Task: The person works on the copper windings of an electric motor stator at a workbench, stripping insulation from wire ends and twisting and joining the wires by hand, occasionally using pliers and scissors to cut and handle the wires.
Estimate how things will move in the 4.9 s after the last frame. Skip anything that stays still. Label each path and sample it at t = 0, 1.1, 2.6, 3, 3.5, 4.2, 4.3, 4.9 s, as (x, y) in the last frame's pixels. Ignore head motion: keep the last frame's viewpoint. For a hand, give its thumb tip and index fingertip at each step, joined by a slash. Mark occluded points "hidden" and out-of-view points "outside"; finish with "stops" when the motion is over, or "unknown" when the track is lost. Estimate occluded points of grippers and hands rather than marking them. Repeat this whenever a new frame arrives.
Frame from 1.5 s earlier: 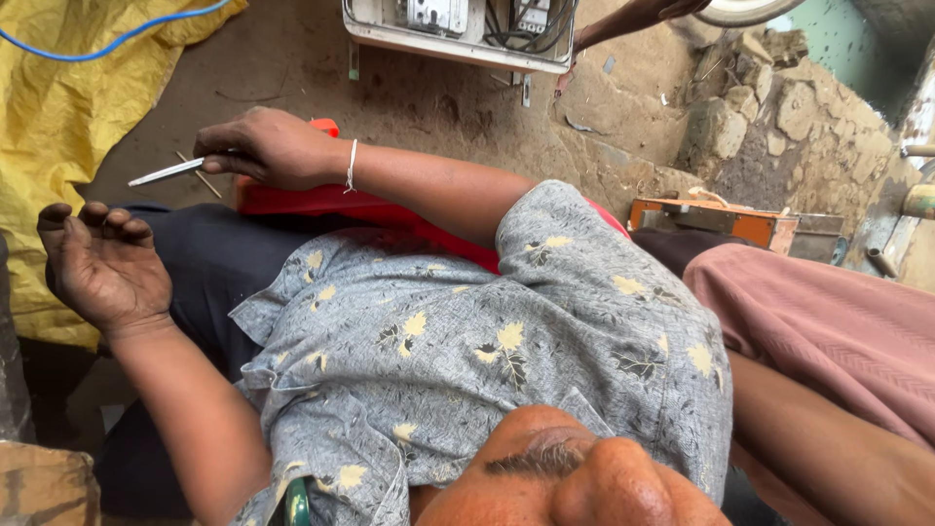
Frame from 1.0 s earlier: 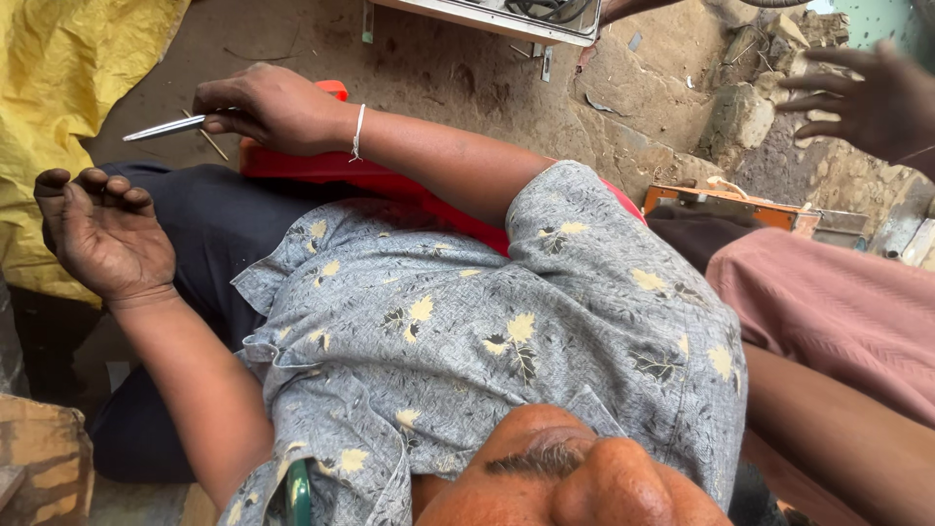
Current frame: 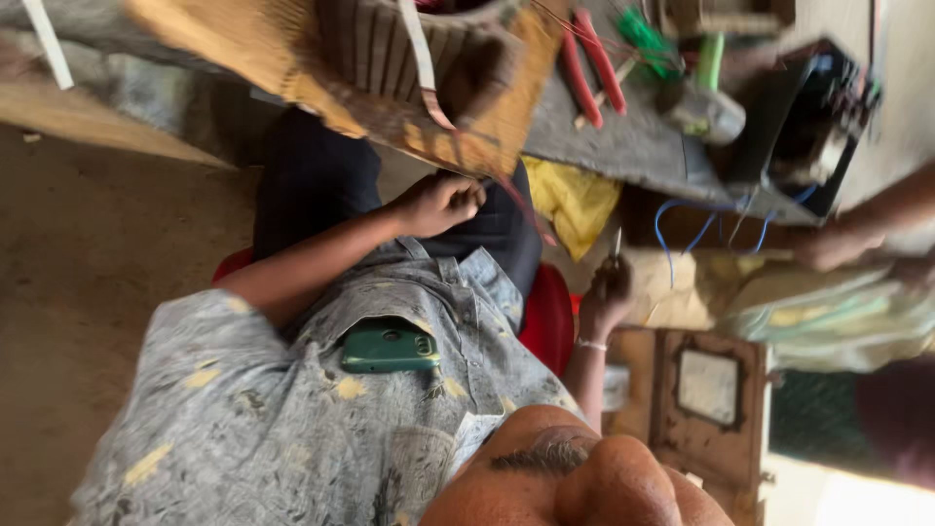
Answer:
red-handled scissors: (614, 270) (463, 105) (542, 202) (603, 129) (591, 80) (597, 78) (598, 41) (584, 28)
copper wire lead with white sleeve: (460, 143) (473, 119) (414, 66) (418, 42) stops
copper wire lead with white sleeve: (584, 29) (584, 29) (584, 29) outside outside (559, 44) (548, 39) (569, 48)
left hand: (485, 207)/(486, 201) (408, 39)/(419, 36) (386, 17)/outside outside outside outside outside outside
right hand: (608, 258)/(618, 240) (416, 68)/(439, 30) (524, 174)/(547, 140) (600, 88)/(619, 67) outside (592, 54)/(613, 24) (564, 32)/(598, 4) (527, 2)/outside

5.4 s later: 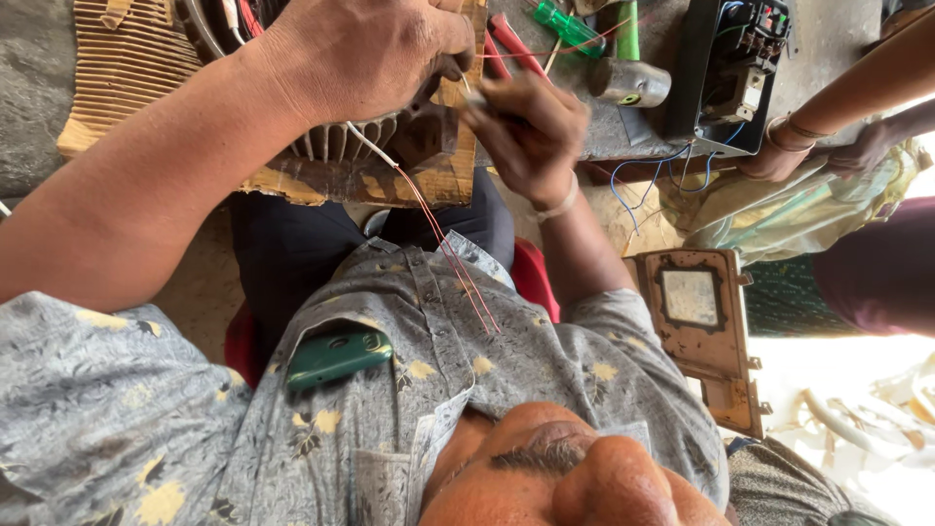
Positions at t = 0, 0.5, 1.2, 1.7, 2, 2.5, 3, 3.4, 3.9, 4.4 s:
red-handled scissors: (511, 117) (522, 104) (505, 108) (524, 143) (524, 140) (547, 90) (524, 141) (549, 152) (496, 143) (536, 146)
copper wire lead with white sleeve: (470, 91) (471, 89) (502, 108) (473, 108) (474, 104) (476, 91) (479, 106) (502, 61) (507, 66) (519, 75)
left hand: (444, 35)/(459, 43) (437, 33)/(454, 47) (443, 50)/(460, 49) (454, 50)/(463, 52) (453, 42)/(466, 51) (452, 49)/(468, 52) (459, 49)/(464, 51) (469, 65)/(464, 53) (461, 55)/(459, 43) (459, 55)/(468, 51)
right hand: (464, 109)/(492, 91) (460, 112)/(487, 89) (463, 106)/(488, 91) (467, 128)/(495, 107) (469, 133)/(496, 112) (476, 131)/(495, 94) (478, 130)/(504, 111) (532, 126)/(547, 113) (492, 99)/(491, 58) (537, 113)/(548, 67)

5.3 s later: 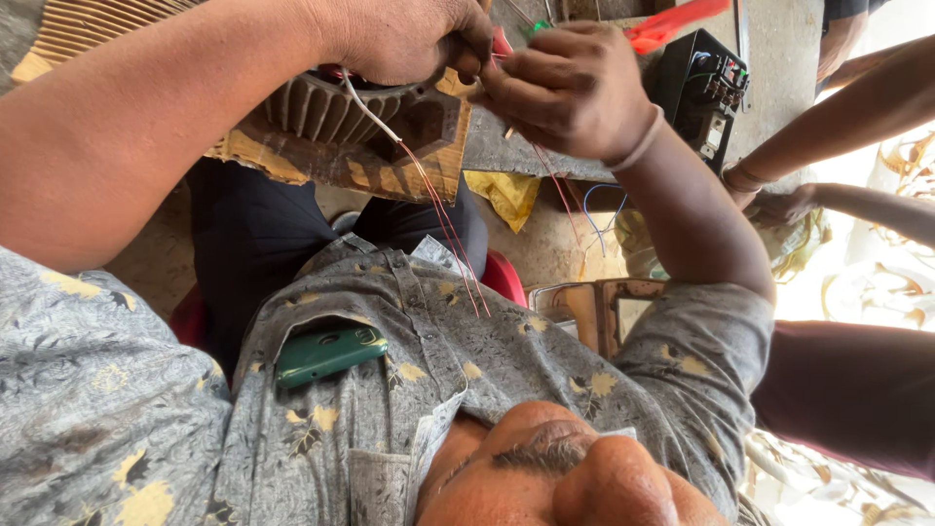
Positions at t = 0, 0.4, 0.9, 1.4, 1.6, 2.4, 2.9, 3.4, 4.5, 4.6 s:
red-handled scissors: (592, 50) (612, 55) (597, 34) (620, 49) (592, 43) (491, 87) (504, 99) (477, 107) (466, 125) (465, 124)
copper wire lead with white sleeve: (504, 95) (484, 96) (481, 86) (480, 89) (465, 82) (484, 45) (509, 76) (493, 70) (501, 76) (498, 81)
left hand: (456, 64)/(492, 60) (456, 61)/(483, 63) (453, 60)/(483, 61) (448, 51)/(468, 64) (431, 49)/(460, 60) (466, 44)/(469, 30) (457, 49)/(459, 41) (463, 56)/(463, 48) (463, 64)/(452, 46) (458, 55)/(455, 42)
right hand: (489, 111)/(505, 98) (490, 122)/(514, 106) (496, 106)/(510, 91) (476, 114)/(498, 85) (480, 108)/(495, 85) (478, 82)/(487, 40) (481, 79)/(491, 51) (490, 90)/(495, 52) (469, 85)/(489, 30) (470, 72)/(487, 21)

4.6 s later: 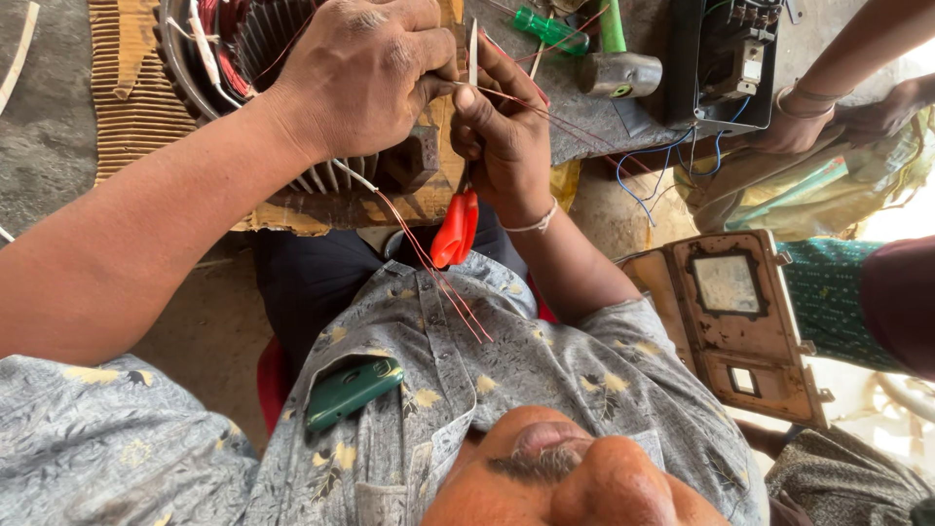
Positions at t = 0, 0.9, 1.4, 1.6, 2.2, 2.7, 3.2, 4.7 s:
red-handled scissors: (469, 143) (510, 81) (561, 68) (602, 102) (514, 91) (498, 95) (485, 143) (489, 159)
copper wire lead with white sleeve: (491, 92) (452, 93) (447, 103) (477, 104) (466, 26) (466, 49) (501, 91) (484, 116)
left hand: (441, 80)/(435, 69) (440, 90)/(451, 74) (448, 91)/(462, 81) (451, 78)/(456, 78) (437, 42)/(444, 48) (438, 44)/(450, 45) (450, 79)/(433, 67) (430, 76)/(418, 70)
right hand: (460, 91)/(467, 31) (443, 127)/(438, 96) (467, 103)/(436, 99) (534, 124)/(526, 104) (464, 95)/(459, 28) (473, 89)/(469, 39) (480, 102)/(492, 57) (469, 111)/(481, 94)

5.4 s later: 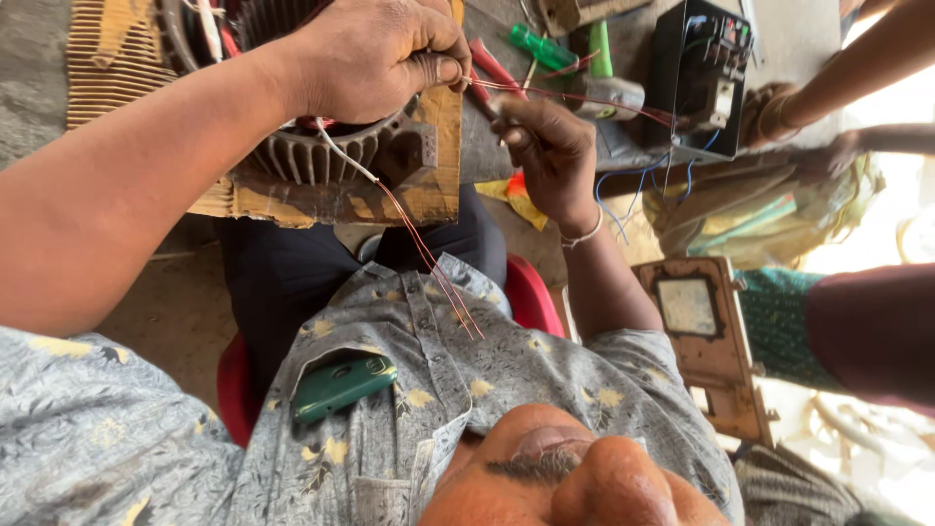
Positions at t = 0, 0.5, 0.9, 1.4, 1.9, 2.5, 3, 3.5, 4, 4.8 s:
red-handled scissors: (511, 149) (486, 95) (503, 92) (556, 151) (510, 115) (556, 135) (545, 157) (501, 157) (561, 125) (539, 106)
copper wire lead with white sleeve: (504, 88) (473, 73) (481, 86) (497, 117) (472, 119) (463, 137) (484, 141) (484, 121) (489, 38) (497, 79)
left hand: (457, 71)/(461, 67) (454, 69)/(455, 60) (455, 75)/(460, 75) (462, 85)/(463, 85) (457, 94)/(460, 83) (451, 100)/(461, 94) (457, 108)/(462, 101) (467, 89)/(461, 76) (452, 53)/(461, 64) (464, 67)/(466, 68)
right hand: (503, 128)/(499, 107) (455, 100)/(455, 62) (473, 110)/(479, 80) (526, 145)/(532, 108) (448, 116)/(460, 85) (464, 178)/(463, 151) (530, 126)/(539, 94) (486, 116)/(493, 101) (562, 107)/(571, 80) (498, 106)/(509, 71)

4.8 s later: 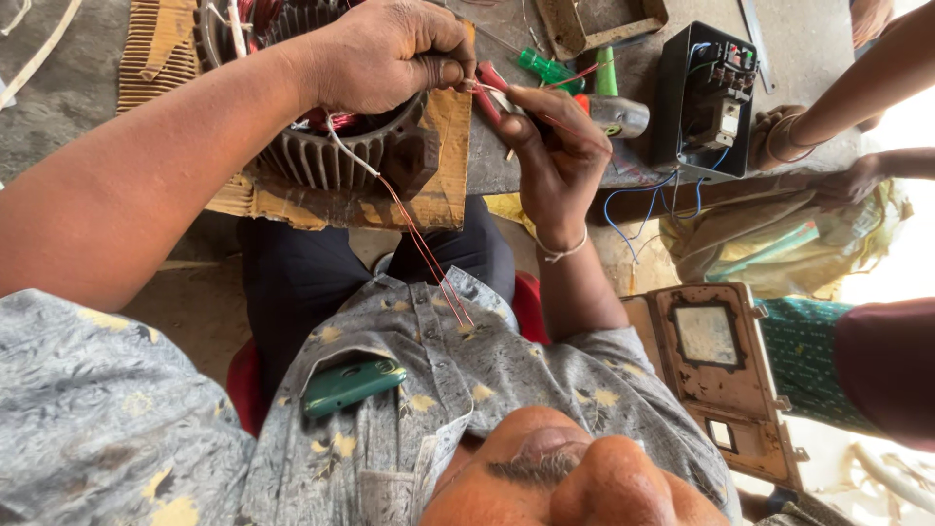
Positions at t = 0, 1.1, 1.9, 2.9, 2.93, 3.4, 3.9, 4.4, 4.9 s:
red-handled scissors: (533, 114) (520, 174) (534, 161) (529, 182) (530, 184) (509, 132) (544, 132) (573, 149) (555, 169)
copper wire lead with white sleeve: (494, 89) (481, 145) (510, 108) (503, 118) (500, 117) (503, 113) (502, 109) (498, 142) (480, 151)
left hand: (463, 78)/(466, 80) (460, 110)/(460, 106) (473, 92)/(463, 80) (462, 98)/(465, 92) (462, 96)/(466, 94) (466, 84)/(471, 89) (471, 86)/(476, 91) (468, 102)/(469, 111) (464, 113)/(470, 112)
right hand: (495, 114)/(505, 81) (496, 174)/(516, 141) (541, 150)/(540, 123) (539, 149)/(541, 113) (535, 150)/(538, 115) (485, 142)/(486, 109) (492, 131)/(504, 102) (540, 145)/(542, 127) (495, 192)/(501, 172)

